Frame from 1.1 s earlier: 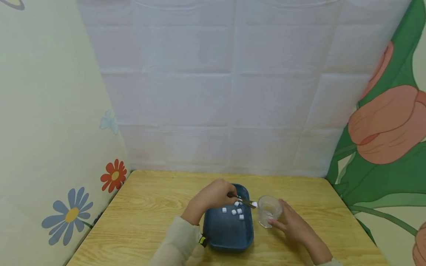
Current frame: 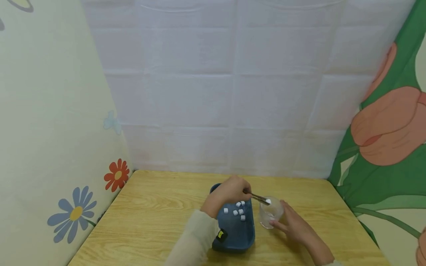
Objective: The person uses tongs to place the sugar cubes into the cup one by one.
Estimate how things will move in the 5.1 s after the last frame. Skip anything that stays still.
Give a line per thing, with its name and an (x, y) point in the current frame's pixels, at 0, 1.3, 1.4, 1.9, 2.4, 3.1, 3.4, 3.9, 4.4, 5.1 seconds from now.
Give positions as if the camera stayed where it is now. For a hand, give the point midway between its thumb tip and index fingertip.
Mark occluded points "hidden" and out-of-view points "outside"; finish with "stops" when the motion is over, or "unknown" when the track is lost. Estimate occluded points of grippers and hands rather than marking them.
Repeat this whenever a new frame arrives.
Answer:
metal tongs: (258, 198) (264, 206) (265, 207) (265, 209) (266, 210) (258, 199) (250, 197) (236, 197) (227, 198) (223, 203)
white sugar cube: (268, 201) (272, 209) (272, 209) (272, 212) hidden hidden hidden hidden hidden hidden
left hand: (254, 200) (261, 208) (261, 208) (261, 210) (261, 211) (255, 202) (246, 200) (233, 199) (224, 202) (216, 206)

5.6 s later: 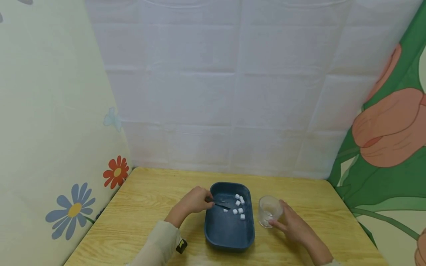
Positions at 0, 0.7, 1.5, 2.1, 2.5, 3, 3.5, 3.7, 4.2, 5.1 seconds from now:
metal tongs: (221, 204) (219, 206) (219, 206) (224, 202) (226, 200) (227, 197) (231, 195) (233, 195) (239, 194) (250, 196)
white sugar cube: (226, 210) (226, 209) (225, 208) (230, 204) (233, 201) (236, 199) (240, 198) (243, 197) (249, 196) (261, 199)
left hand: (215, 206) (214, 206) (214, 207) (220, 204) (222, 202) (223, 200) (228, 199) (229, 198) (236, 197) (247, 199)

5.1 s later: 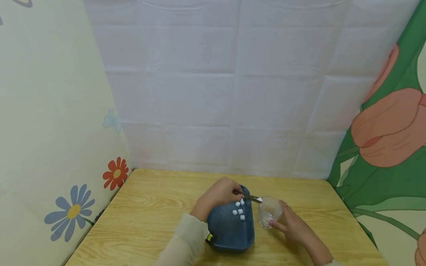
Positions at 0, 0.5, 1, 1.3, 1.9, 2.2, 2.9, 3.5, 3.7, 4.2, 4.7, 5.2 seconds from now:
metal tongs: (250, 197) (254, 198) (257, 199) (258, 200) (259, 203) (261, 206) (263, 209) (263, 209) (263, 208) (251, 194) (243, 192) (234, 191)
white sugar cube: (260, 199) (264, 201) (266, 202) (268, 203) (269, 206) (269, 208) (271, 211) hidden hidden hidden hidden hidden
left hand: (246, 199) (251, 200) (253, 201) (254, 202) (255, 204) (257, 208) (258, 211) (259, 211) (259, 210) (248, 198) (238, 195) (233, 196)

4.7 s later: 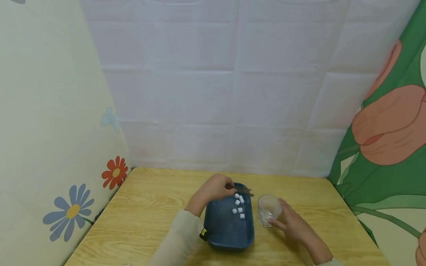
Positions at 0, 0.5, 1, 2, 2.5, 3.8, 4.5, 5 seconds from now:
metal tongs: (242, 191) (233, 190) (229, 192) (226, 200) (226, 204) (228, 206) (228, 205) (228, 202)
left hand: (238, 194) (233, 195) (227, 196) (222, 203) (222, 206) (224, 208) (225, 207) (224, 204)

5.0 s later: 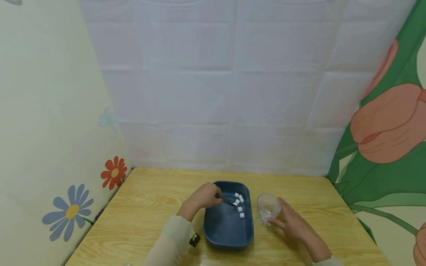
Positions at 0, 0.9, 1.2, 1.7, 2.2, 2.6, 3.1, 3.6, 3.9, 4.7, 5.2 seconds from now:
metal tongs: (228, 202) (230, 195) (230, 193) (233, 193) (238, 192) (243, 192) (250, 194) (254, 196) (256, 197) (259, 200) (261, 203)
white sugar cube: (235, 204) (239, 197) (240, 196) (242, 195) (247, 194) (253, 195) (259, 196) (264, 199) (265, 200) (268, 203) (269, 205)
left hand: (224, 203) (226, 197) (227, 196) (230, 195) (235, 194) (239, 196) (245, 196) (251, 198) (252, 199) (255, 202) (257, 205)

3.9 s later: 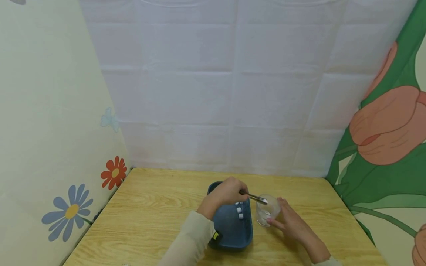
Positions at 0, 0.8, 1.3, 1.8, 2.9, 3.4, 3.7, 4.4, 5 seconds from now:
metal tongs: (256, 198) (259, 201) (261, 203) (263, 207) (263, 205) (254, 195) (249, 193) (238, 191) (234, 194)
white sugar cube: (265, 201) (268, 204) (269, 206) (270, 210) hidden hidden hidden hidden hidden
left hand: (252, 200) (255, 203) (256, 205) (258, 208) (259, 208) (251, 198) (247, 195) (235, 194) (231, 196)

